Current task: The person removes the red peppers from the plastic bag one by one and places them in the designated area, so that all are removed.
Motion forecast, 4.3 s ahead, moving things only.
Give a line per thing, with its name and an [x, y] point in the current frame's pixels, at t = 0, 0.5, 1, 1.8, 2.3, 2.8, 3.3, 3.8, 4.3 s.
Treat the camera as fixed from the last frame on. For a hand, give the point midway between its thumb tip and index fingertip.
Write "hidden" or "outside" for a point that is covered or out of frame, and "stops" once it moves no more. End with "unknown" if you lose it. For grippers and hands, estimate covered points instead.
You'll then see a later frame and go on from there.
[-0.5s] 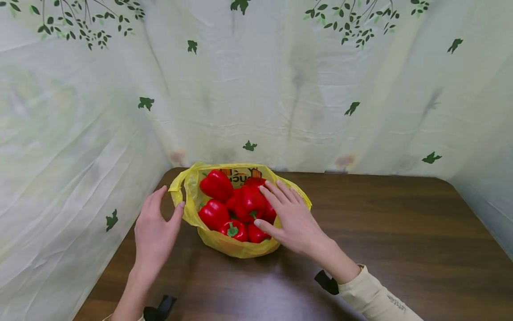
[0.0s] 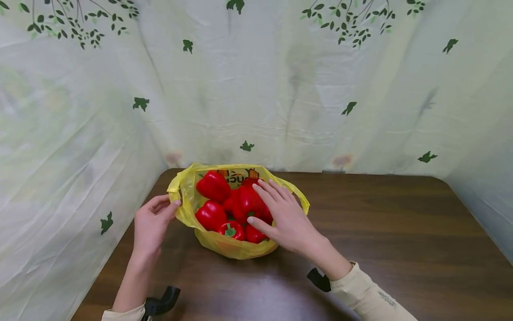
red bell pepper: [250, 202] [250, 202] [245, 204] [244, 203] [252, 202] [260, 204] [273, 201] [292, 200] [314, 188]
right hand: [244, 202] [240, 200] [234, 204] [232, 205] [237, 203] [246, 204] [258, 204] [282, 204] [307, 191]

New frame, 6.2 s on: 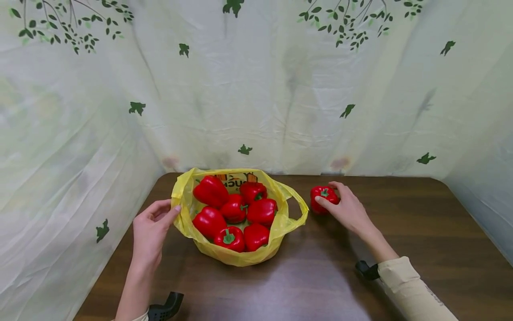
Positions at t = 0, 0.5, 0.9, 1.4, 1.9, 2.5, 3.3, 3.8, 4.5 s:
red bell pepper: [210, 191] [210, 191] [210, 191] [210, 191] [210, 191] [208, 191] [209, 193] [211, 193] [223, 192]
right hand: [316, 190] [310, 182] [281, 183] [242, 192] [214, 187] [203, 187] [200, 191] [205, 189] [220, 191]

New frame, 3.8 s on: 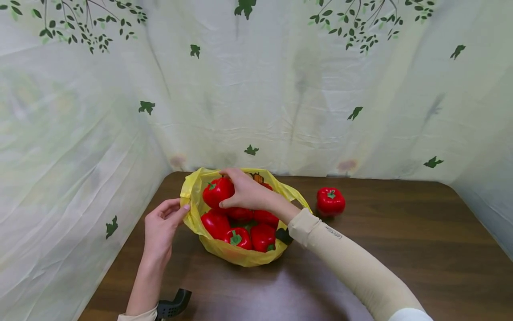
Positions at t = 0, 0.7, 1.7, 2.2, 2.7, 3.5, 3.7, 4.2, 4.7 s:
red bell pepper: [218, 193] [231, 191] [287, 188] [316, 184] [345, 180] [364, 196] [362, 199] [360, 202] [358, 203]
right hand: [212, 188] [228, 190] [285, 190] [314, 186] [341, 182] [359, 195] [357, 197] [355, 201] [353, 201]

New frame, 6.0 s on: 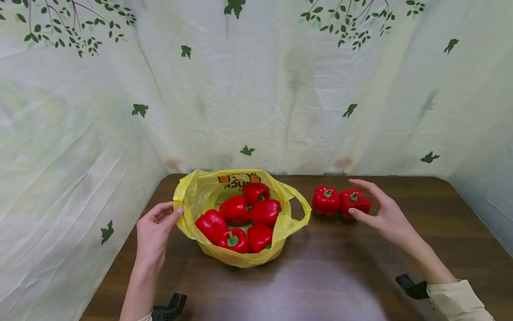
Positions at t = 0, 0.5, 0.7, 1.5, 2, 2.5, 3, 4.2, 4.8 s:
red bell pepper: [233, 241] [233, 241] [233, 241] [233, 241] [233, 241] [233, 241] [232, 240] [245, 218] [266, 219]
right hand: [341, 196] [312, 198] [297, 201] [247, 218] [231, 233] [227, 241] [227, 240] [243, 218] [263, 218]

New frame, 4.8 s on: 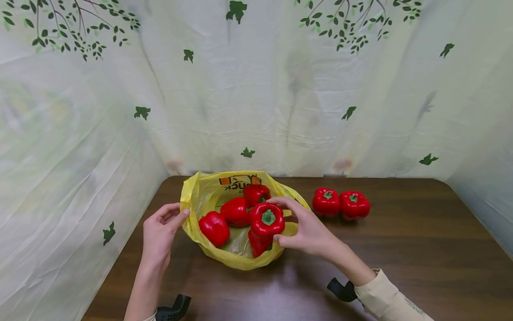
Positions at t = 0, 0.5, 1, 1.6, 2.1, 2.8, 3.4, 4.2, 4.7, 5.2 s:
red bell pepper: [267, 219] [294, 209] [320, 210] [358, 204] [383, 201] [391, 203] [383, 206] stops
right hand: [264, 219] [291, 211] [317, 211] [353, 206] [380, 202] [388, 200] [379, 202] [380, 200] [378, 196] [354, 196]

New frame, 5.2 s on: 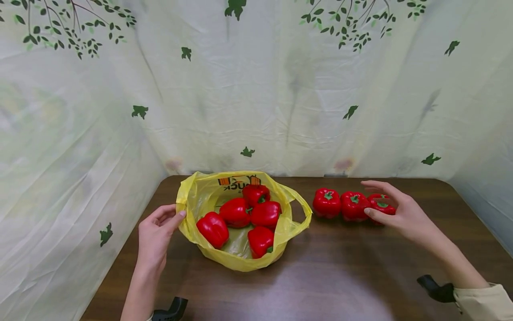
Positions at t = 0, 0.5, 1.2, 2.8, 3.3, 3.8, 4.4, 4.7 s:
red bell pepper: [266, 214] [266, 214] [266, 214] [264, 214] [262, 212] [266, 213] [285, 212] [296, 210]
right hand: [356, 197] [319, 205] [273, 211] [260, 213] [257, 211] [259, 213] [274, 210] [285, 209]

